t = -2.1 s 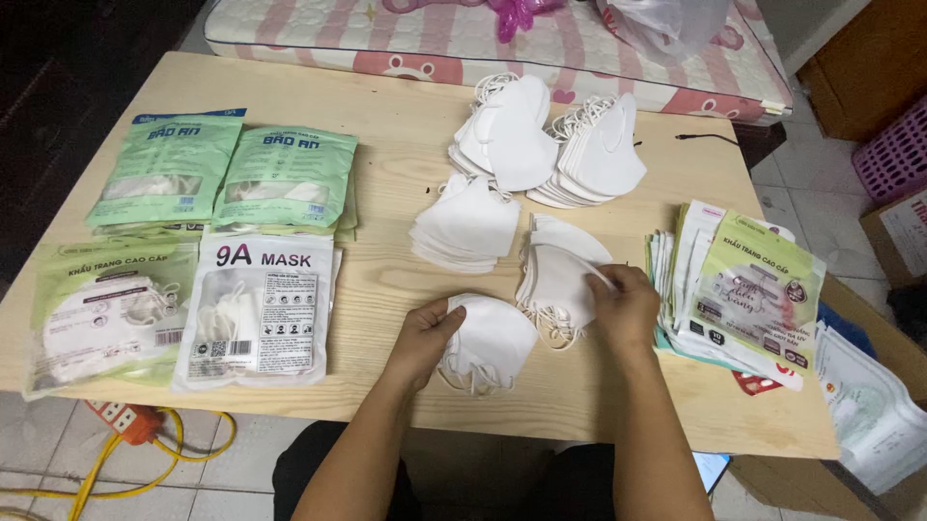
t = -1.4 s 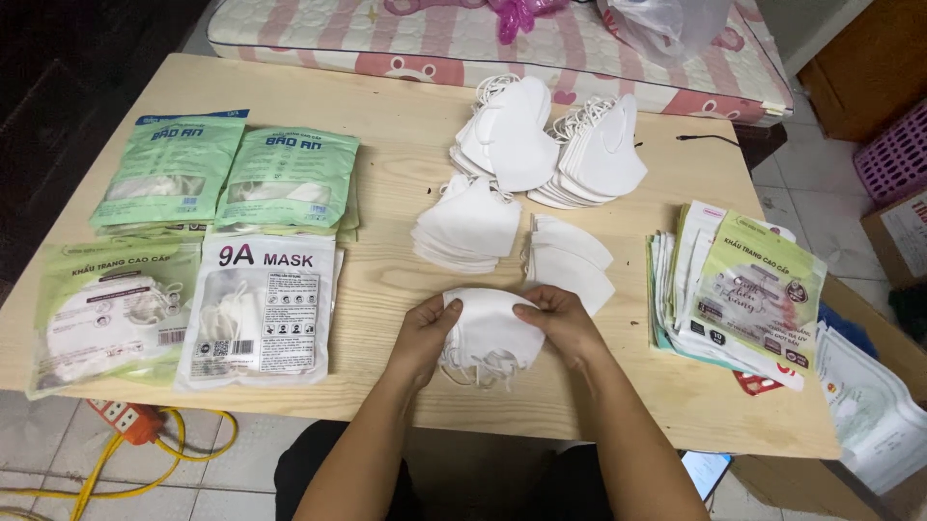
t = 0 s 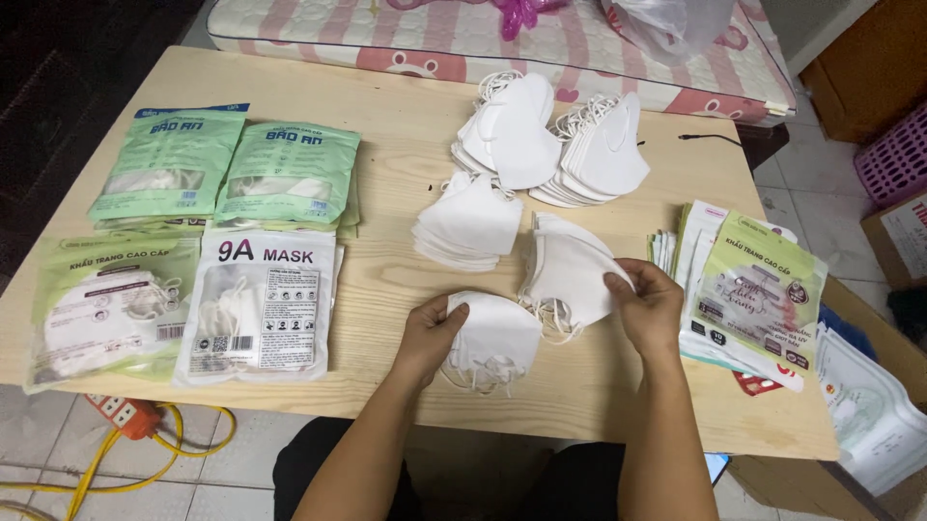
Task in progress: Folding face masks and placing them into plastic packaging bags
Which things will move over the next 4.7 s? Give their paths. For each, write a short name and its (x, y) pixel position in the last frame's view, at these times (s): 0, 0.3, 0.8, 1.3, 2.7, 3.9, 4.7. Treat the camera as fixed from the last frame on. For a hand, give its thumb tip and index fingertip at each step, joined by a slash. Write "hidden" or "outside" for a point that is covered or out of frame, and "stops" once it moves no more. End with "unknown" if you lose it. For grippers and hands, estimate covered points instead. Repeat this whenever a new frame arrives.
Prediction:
stack of white face masks: (492, 339) (492, 339) (496, 335) (501, 343) (494, 338) (493, 316) (489, 322)
white folded face mask: (577, 279) (580, 277) (502, 322) hidden hidden hidden hidden
white folded face mask: hidden hidden (576, 263) (563, 275) (498, 324) hidden hidden
left hand: (470, 307)/(473, 298) (468, 305)/(471, 296) (470, 301)/(474, 293) (476, 312)/(479, 300) (481, 311)/(480, 297) (441, 278)/(464, 277) (478, 300)/(484, 297)
right hand: (608, 277)/(616, 262) (615, 273)/(619, 267) (528, 305)/(530, 296) (571, 279)/(588, 261) (516, 314)/(520, 304) (494, 349)/(511, 289) (507, 328)/(497, 304)

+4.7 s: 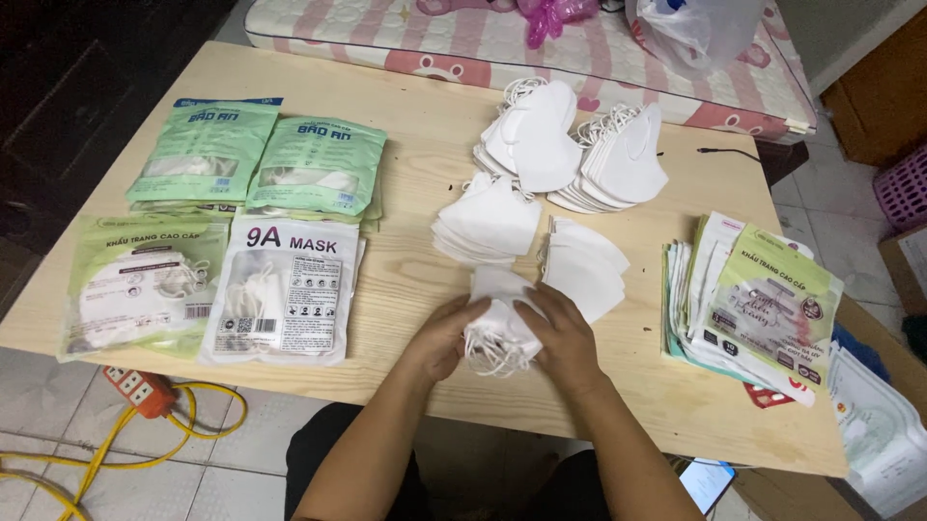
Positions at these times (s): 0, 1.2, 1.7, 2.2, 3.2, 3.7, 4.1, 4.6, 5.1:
stack of white face masks: (501, 321) (469, 347) (480, 347) stops
left hand: (491, 299)/(497, 297) (454, 277)/(468, 309) (460, 280)/(476, 303) (463, 279)/(477, 295) (464, 282)/(474, 294) (467, 278)/(470, 292) (464, 280)/(471, 292) (469, 278)/(480, 291) (470, 280)/(484, 295)
right hand: (519, 328)/(510, 303) (495, 347)/(497, 326) (505, 339)/(495, 325) (505, 345)/(502, 326) (493, 342)/(490, 315) (499, 337)/(488, 320) (490, 346)/(489, 322) (507, 330)/(499, 298) (504, 332)/(499, 299)

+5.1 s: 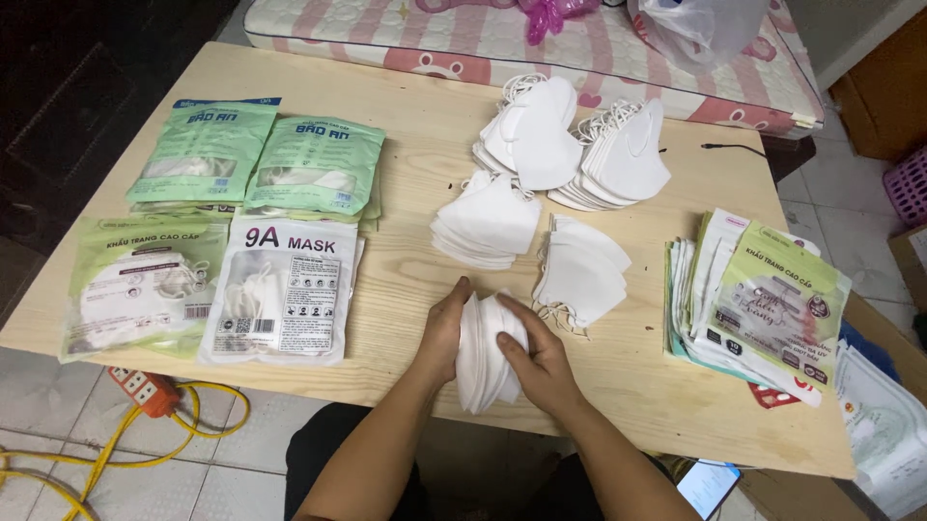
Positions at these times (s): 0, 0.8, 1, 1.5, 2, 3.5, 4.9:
stack of white face masks: (484, 352) (485, 351) (485, 351) (487, 352) (450, 335) (496, 356) (527, 339)
white folded face mask: (585, 285) (585, 285) (585, 285) (585, 285) (573, 279) (509, 355) hidden
left hand: (471, 280)/(485, 295) (468, 280)/(481, 298) (469, 279)/(480, 301) (469, 279)/(474, 305) (452, 274)/(464, 308) (482, 282)/(487, 291) (520, 344)/(510, 307)
right hand: (504, 333)/(499, 300) (495, 341)/(487, 316) (490, 347)/(490, 319) (498, 344)/(515, 290) (587, 297)/(610, 266) (524, 334)/(517, 327) (535, 351)/(544, 300)

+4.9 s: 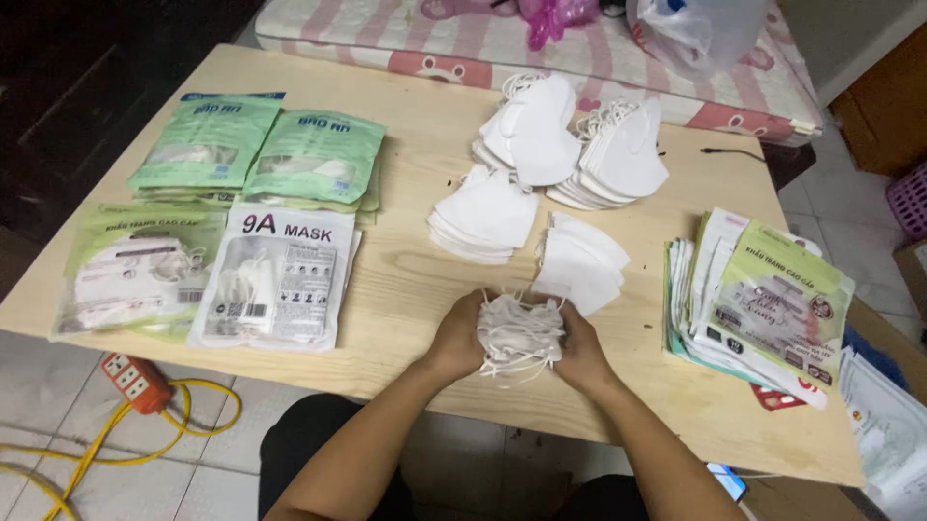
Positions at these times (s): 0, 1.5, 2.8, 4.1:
stack of white face masks: (519, 333) (438, 254) (609, 304) (602, 301)
light green plastic mask bag: (782, 298) (714, 287) (452, 333) (425, 324)
left hand: (510, 336)/(501, 299) (437, 266)/(429, 266) (487, 377)/(485, 342) (497, 364)/(497, 315)
right hand: (526, 346)/(536, 295) (676, 319)/(680, 280) (615, 312)/(622, 300) (606, 310)/(614, 289)

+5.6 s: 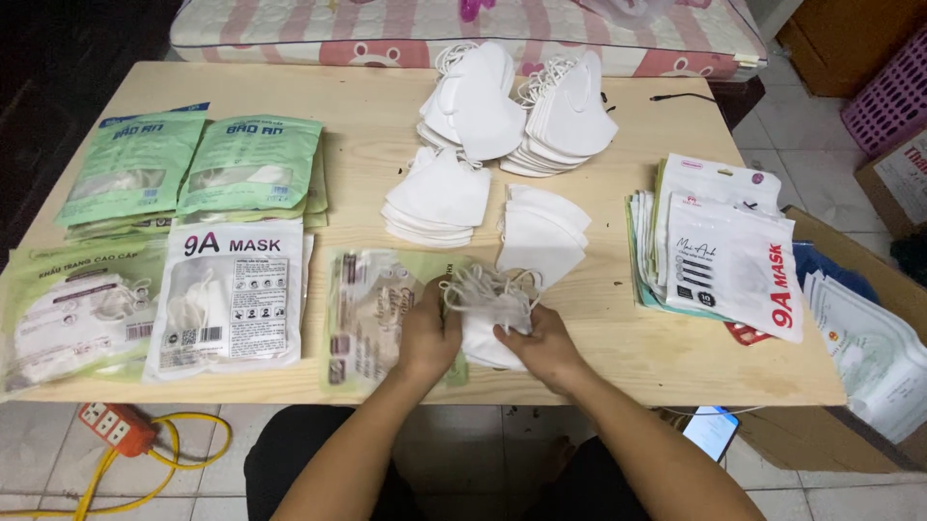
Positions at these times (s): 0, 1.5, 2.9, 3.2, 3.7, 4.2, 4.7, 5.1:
stack of white face masks: (492, 318) (470, 380) (505, 291) (516, 281) (482, 320) (421, 285) (507, 287) (538, 257)
light green plastic mask bag: (391, 318) (485, 372) (508, 274) (521, 260) (485, 299) (416, 266) (511, 268) (546, 236)
left hand: (458, 303)/(451, 281) (485, 329)/(487, 311) (455, 307)/(446, 264) (445, 295)/(442, 271) (460, 305)/(456, 286) (388, 259)/(388, 256) (416, 285)/(411, 256) (426, 300)/(417, 259)
right hand: (495, 328)/(498, 311) (505, 311)/(490, 296) (559, 248)/(559, 251) (578, 241)/(578, 246) (530, 271)/(531, 269) (489, 335)/(487, 310) (526, 285)/(531, 265) (563, 258)/(570, 241)

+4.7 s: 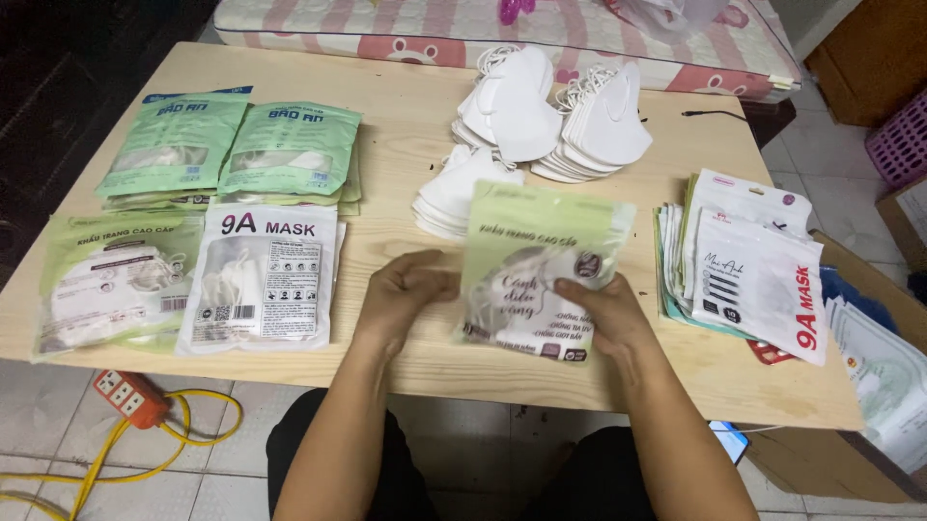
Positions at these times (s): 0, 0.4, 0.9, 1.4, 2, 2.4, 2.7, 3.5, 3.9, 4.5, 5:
stack of white face masks: (536, 289) (568, 262) (522, 264) (536, 275) (320, 242) (47, 293) (98, 280) (106, 275) stops
light green plastic mask bag: (542, 271) (579, 241) (528, 249) (555, 255) (326, 219) (47, 293) (100, 274) stops
white folded face mask: (562, 245) (562, 245) (562, 245) (562, 245) (562, 245) (562, 245) (562, 245) (562, 245) (552, 249) (495, 285) (481, 279)
left hand: (447, 280)/(442, 251) (455, 296)/(448, 256) (479, 295)/(480, 259) (501, 336)/(473, 245) (317, 293)/(290, 266) (109, 333)/(94, 301) (133, 322)/(141, 274) (495, 302)/(501, 269) (475, 273)/(471, 258) (474, 275)/(487, 272) (457, 259)/(472, 256)
right hand: (554, 289)/(559, 269) (592, 265)/(599, 248) (597, 243)/(557, 235) (577, 271)/(589, 248) (606, 264)/(599, 242) (589, 267)/(576, 254) (599, 264)/(594, 252) (569, 258)/(584, 237) (573, 256)/(581, 251) (563, 249)/(581, 218) (582, 243)/(588, 235)

